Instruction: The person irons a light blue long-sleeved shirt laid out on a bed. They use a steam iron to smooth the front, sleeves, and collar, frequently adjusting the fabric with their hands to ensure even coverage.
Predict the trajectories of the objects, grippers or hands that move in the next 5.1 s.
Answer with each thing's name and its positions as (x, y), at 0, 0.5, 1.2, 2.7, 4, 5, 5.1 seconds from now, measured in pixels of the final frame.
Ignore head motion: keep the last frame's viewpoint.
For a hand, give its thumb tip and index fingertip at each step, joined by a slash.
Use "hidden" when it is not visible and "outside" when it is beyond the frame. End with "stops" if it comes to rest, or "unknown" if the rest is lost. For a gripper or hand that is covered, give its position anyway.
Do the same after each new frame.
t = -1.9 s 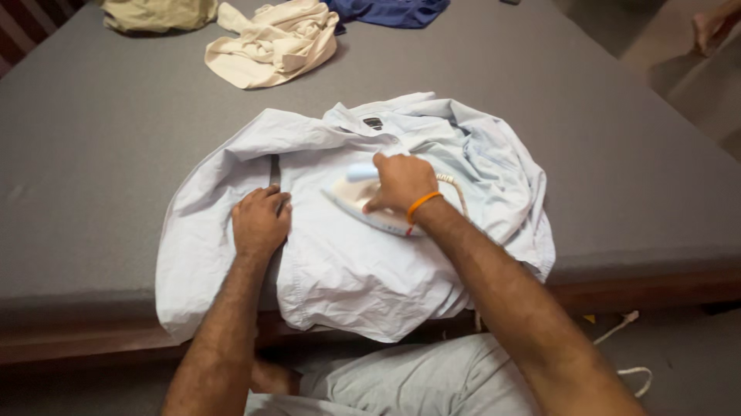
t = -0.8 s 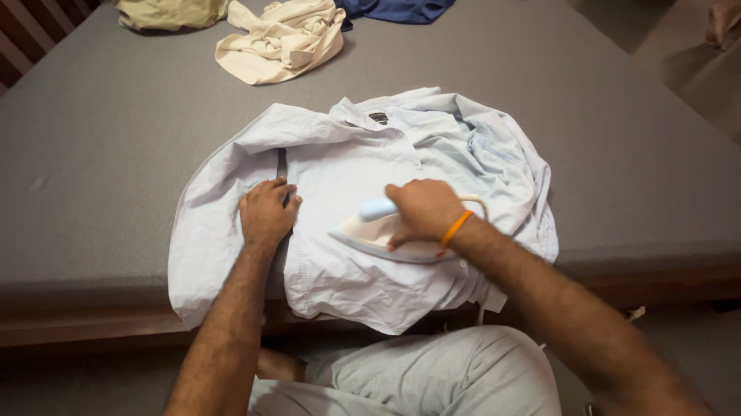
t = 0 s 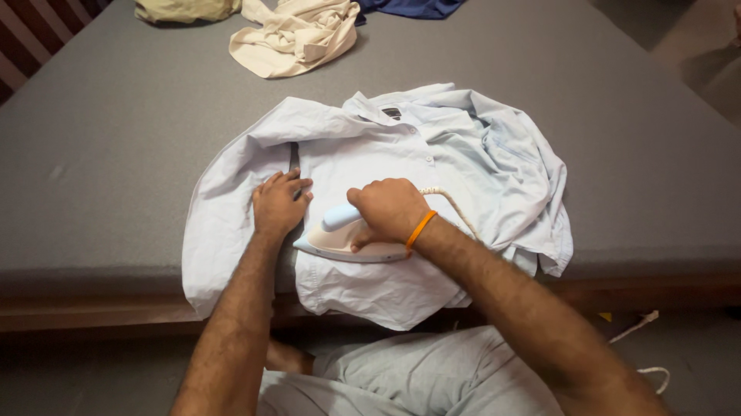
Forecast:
white and blue steam iron: (354, 233) (417, 228) (359, 240) (424, 201) (441, 227) (447, 238) (447, 238)
left hand: (311, 195)/(309, 182) (311, 193)/(310, 181) (309, 190)/(311, 181) (316, 197)/(311, 183) (327, 202)/(314, 183) (321, 207)/(312, 180) (323, 208)/(312, 179)
right hand: (355, 250)/(366, 208) (418, 242)/(433, 202) (362, 255)/(370, 212) (415, 209)/(435, 170) (431, 239)/(450, 192) (422, 165)/(443, 156) (423, 167)/(440, 162)

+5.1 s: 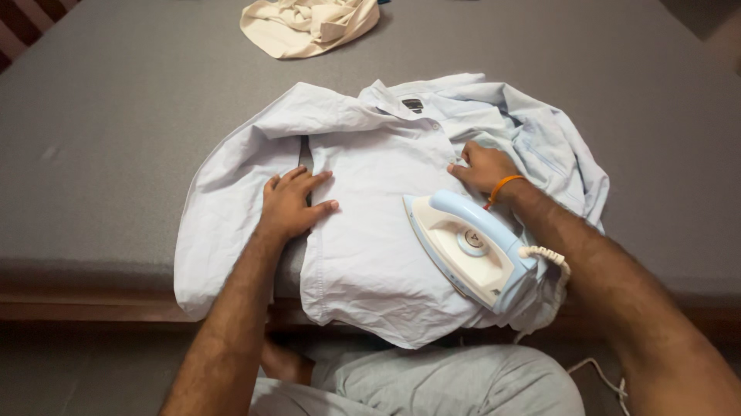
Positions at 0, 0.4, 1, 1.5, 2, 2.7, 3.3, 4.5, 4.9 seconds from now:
white and blue steam iron: (470, 248) (470, 248) (470, 248) (470, 248) (442, 189) (431, 210) (441, 217) (440, 210) (396, 207)
light blue long-sleeved shirt: (391, 206) (389, 203) (385, 191) (393, 181) (430, 198) stops
left hand: (337, 210)/(326, 176) (332, 204)/(322, 166) (322, 169)/(322, 134) (331, 156)/(325, 132) (329, 205)/(323, 171) (343, 215)/(341, 192) (341, 217)/(340, 193) (351, 227)/(340, 189) (347, 216)/(346, 188)
right hand: (449, 168)/(468, 163) (451, 156)/(463, 158) (445, 122)/(451, 122) (447, 128)/(452, 112) (425, 205)/(446, 150) (424, 230)/(438, 179) (513, 219)/(513, 229) (450, 228)/(469, 174) (387, 232)/(403, 178)

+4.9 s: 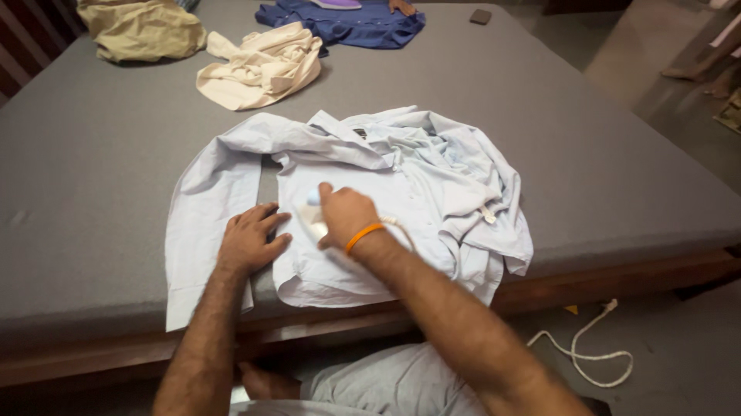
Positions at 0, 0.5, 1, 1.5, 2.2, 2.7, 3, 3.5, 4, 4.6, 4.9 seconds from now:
white and blue steam iron: (331, 226) (404, 225) (342, 231) (401, 223) (326, 234) (391, 215) (408, 233) (328, 240) (395, 211) (321, 247) (408, 248)
left hand: (288, 239)/(286, 216) (292, 243)/(283, 215) (290, 245)/(285, 217) (294, 261)/(282, 225) (294, 259)/(275, 216) (292, 261)/(274, 216) (292, 262)/(273, 216) (282, 249)/(277, 216) (283, 252)/(278, 218) (274, 247)/(274, 219) (275, 247)/(274, 220)
right hand: (321, 246)/(329, 198) (394, 239)/(409, 196) (337, 250)/(347, 206) (390, 236)/(403, 192) (321, 254)/(328, 206) (382, 225)/(396, 180) (401, 247)/(415, 202) (326, 258)/(332, 212) (381, 218)/(398, 175) (318, 272)/(325, 219) (398, 263)/(412, 219)

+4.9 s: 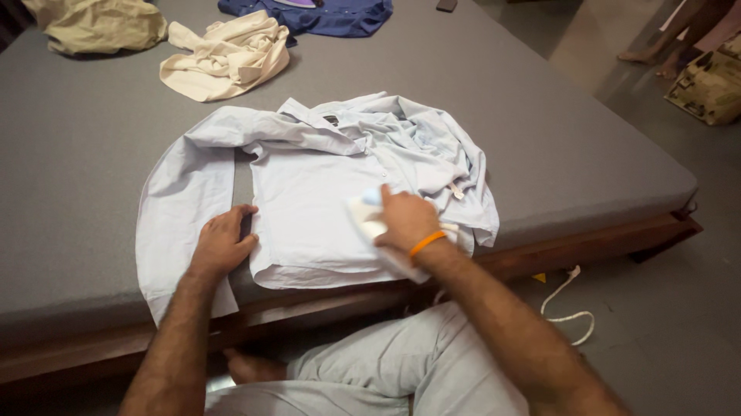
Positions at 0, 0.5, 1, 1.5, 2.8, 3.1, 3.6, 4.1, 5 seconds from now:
white and blue steam iron: (387, 230) (381, 227) (349, 200) (352, 180) (356, 210) (369, 206) (364, 210) stops
light blue long-sleeved shirt: (318, 193) (318, 193) (318, 193) (318, 193) (318, 193) (318, 193) (322, 202) (349, 195) (342, 197)
left hand: (253, 237)/(251, 211) (263, 236)/(250, 207) (260, 244)/(247, 209) (261, 248)/(248, 213) (263, 246)/(251, 229) (213, 217)/(201, 204) (200, 203)/(185, 183) (281, 206)/(279, 195) (232, 214)/(206, 184)
right hand: (376, 245)/(388, 201) (373, 240)/(386, 197) (342, 210)/(351, 165) (344, 190)/(355, 147) (350, 221)/(357, 173) (366, 218)/(377, 175) (360, 223)/(371, 178) stops

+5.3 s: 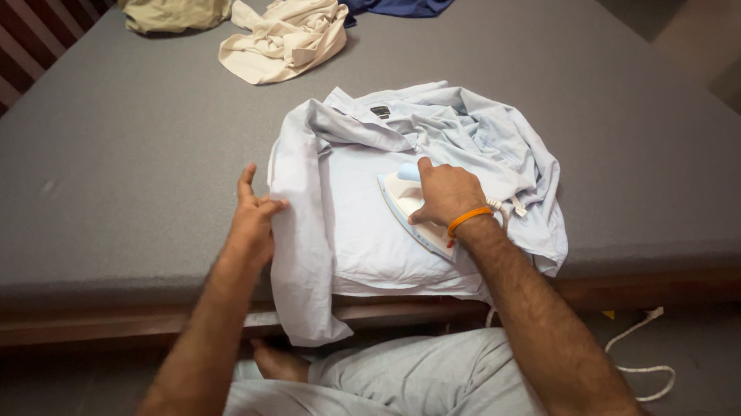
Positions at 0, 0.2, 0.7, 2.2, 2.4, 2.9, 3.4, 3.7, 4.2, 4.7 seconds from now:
white and blue steam iron: (419, 210) (418, 209) (419, 209) (427, 210) (427, 210) (427, 210) (427, 210) (427, 210) (427, 210) (412, 194)
light blue long-sleeved shirt: (399, 193) (400, 190) (399, 185) (388, 189) (383, 188) (378, 190) (375, 195) stops
left hand: (290, 200)/(255, 173) (306, 214)/(315, 217) (285, 126)/(318, 112) (256, 168)/(280, 154) (252, 169)/(278, 154) (250, 170)/(279, 157) (249, 171)/(272, 157) (242, 181)/(261, 159) (231, 175)/(245, 167) (231, 197)/(222, 171)
right hand: (414, 222)/(429, 178) (412, 220)/(427, 175) (412, 222)/(428, 177) (400, 219)/(385, 175) (365, 255)/(352, 227) (362, 234)/(353, 227) (354, 294)/(341, 284) (394, 254)/(372, 244) (402, 251)/(413, 219) (400, 200)/(424, 161)

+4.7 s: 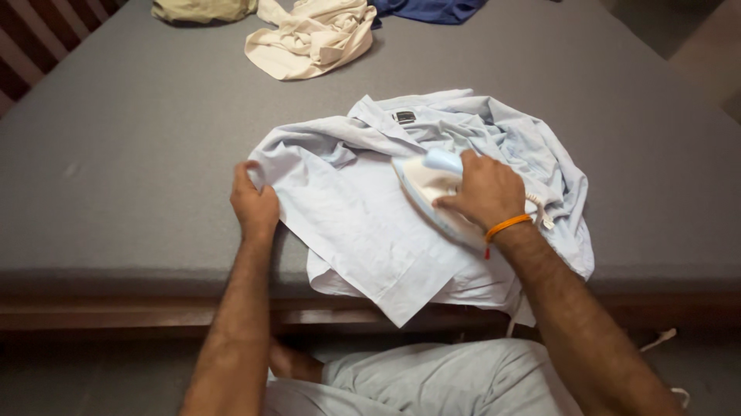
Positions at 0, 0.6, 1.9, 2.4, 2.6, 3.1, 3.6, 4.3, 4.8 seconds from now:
white and blue steam iron: (447, 199) (344, 193) (343, 183) (396, 239) (381, 236) (379, 250) (357, 226) (387, 204) (341, 211)
right hand: (434, 204)/(462, 166) (346, 209)/(354, 163) (343, 200)/(350, 154) (408, 258)/(406, 210) (391, 255)/(391, 208) (390, 270)/(388, 222) (358, 243)/(370, 197) (378, 217)/(400, 177) (335, 227)/(347, 181)

